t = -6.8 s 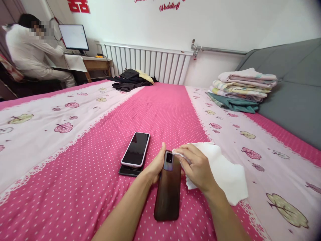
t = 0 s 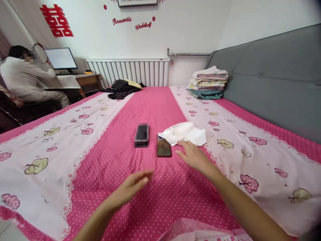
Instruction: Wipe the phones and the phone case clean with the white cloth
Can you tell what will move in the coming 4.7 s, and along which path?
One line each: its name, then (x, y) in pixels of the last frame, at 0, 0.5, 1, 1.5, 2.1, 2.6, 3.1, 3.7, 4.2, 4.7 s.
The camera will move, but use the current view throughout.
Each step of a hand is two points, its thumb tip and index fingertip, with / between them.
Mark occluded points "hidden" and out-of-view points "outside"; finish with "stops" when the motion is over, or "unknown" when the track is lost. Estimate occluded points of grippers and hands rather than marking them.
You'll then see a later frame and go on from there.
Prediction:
phone in brown translucent case: (164, 147) (164, 146) (168, 135) (168, 130) (163, 127) (162, 128) (162, 128) (163, 129) (163, 129) (163, 127)
white cloth: (184, 134) (188, 134) (191, 130) (190, 126) (187, 126) (183, 129) (183, 127) (186, 127) (185, 123) (183, 126)
left hand: (148, 181)/(153, 175) (157, 136)/(162, 139) (163, 125)/(172, 128) (162, 120)/(173, 124) (154, 118)/(166, 118) (153, 119)/(165, 120) (153, 120)/(165, 120) (154, 120)/(166, 120) (154, 119)/(165, 120) (153, 118)/(165, 117)
right hand: (178, 150)/(177, 142) (169, 136)/(171, 134) (172, 125)/(173, 124) (178, 119)/(175, 117) (170, 122)/(172, 118) (177, 123)/(175, 120) (176, 125)/(172, 123) (176, 129)/(175, 127) (192, 110)/(187, 109) (181, 115)/(179, 115)

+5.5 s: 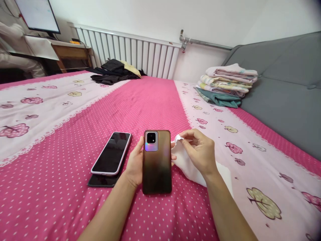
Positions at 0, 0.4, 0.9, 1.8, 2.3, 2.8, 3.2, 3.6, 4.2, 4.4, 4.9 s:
phone in brown translucent case: (157, 162) (155, 158) (156, 159) (158, 161) (159, 164) (160, 164) (159, 164) (160, 165) stops
white cloth: (196, 167) (193, 167) (190, 169) (210, 171) (211, 169) (210, 169) (209, 167) (209, 168) (213, 171) stops
left hand: (145, 137)/(170, 141) (140, 135)/(167, 139) (142, 135)/(168, 140) (150, 139)/(168, 144) (156, 141)/(169, 143) (155, 142)/(170, 145) (155, 141)/(170, 144) (156, 141)/(171, 143) (159, 142)/(173, 142) stops
right hand: (184, 138)/(181, 137) (183, 139)/(183, 143) (179, 141)/(177, 147) (174, 140)/(171, 140) (171, 142)/(165, 138) (167, 147)/(162, 146) (161, 153)/(155, 154) (163, 149)/(156, 146) (171, 143)/(166, 141) (173, 142)/(169, 140) (171, 144)/(166, 140)

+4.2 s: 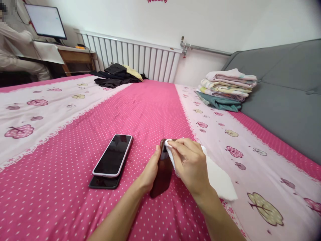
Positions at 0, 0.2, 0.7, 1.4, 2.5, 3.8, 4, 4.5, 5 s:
left hand: (161, 145)/(174, 145) (160, 146)/(174, 145) (161, 145)/(175, 145) (161, 145)/(172, 152) (160, 145)/(175, 147) (162, 145)/(175, 152) (161, 144)/(175, 150) (161, 146)/(176, 149) (163, 146)/(177, 148)
right hand: (172, 146)/(167, 143) (174, 145)/(169, 142) (172, 147)/(167, 143) (167, 154)/(160, 153) (175, 147)/(169, 144) (167, 159)/(159, 159) (171, 159)/(162, 160) (176, 148)/(171, 145) (173, 148)/(166, 145)

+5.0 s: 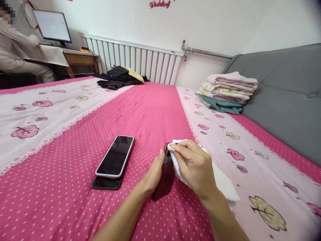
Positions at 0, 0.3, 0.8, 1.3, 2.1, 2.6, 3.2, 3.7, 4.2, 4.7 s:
right hand: (175, 150)/(168, 146) (172, 153)/(165, 151) (171, 162)/(162, 162) (178, 152)/(173, 150) (175, 151)/(167, 147) (171, 158)/(163, 158) (176, 159)/(169, 159) (179, 149)/(174, 146) (176, 150)/(169, 146) (179, 152)/(174, 151)

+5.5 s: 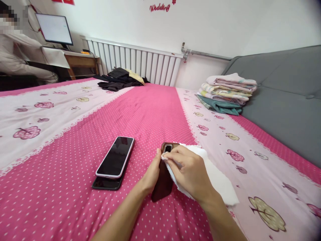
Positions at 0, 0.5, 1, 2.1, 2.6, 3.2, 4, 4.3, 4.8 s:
white cloth: (212, 174) (216, 177) (219, 181) (215, 176) (214, 175) (219, 181) (197, 183) (212, 181) (200, 183)
left hand: (164, 147)/(178, 155) (165, 149)/(178, 152) (165, 149)/(179, 151) (163, 150)/(179, 158) (163, 150)/(177, 161) (163, 150)/(182, 157) (155, 145)/(178, 156) (159, 146)/(178, 154) (163, 150)/(181, 157)
right hand: (169, 157)/(162, 158) (175, 150)/(169, 147) (180, 150)/(174, 150) (172, 153)/(167, 151) (169, 157)/(163, 155) (177, 152)/(172, 149) (185, 153)/(180, 153) (180, 150)/(177, 150) (182, 146)/(179, 145)

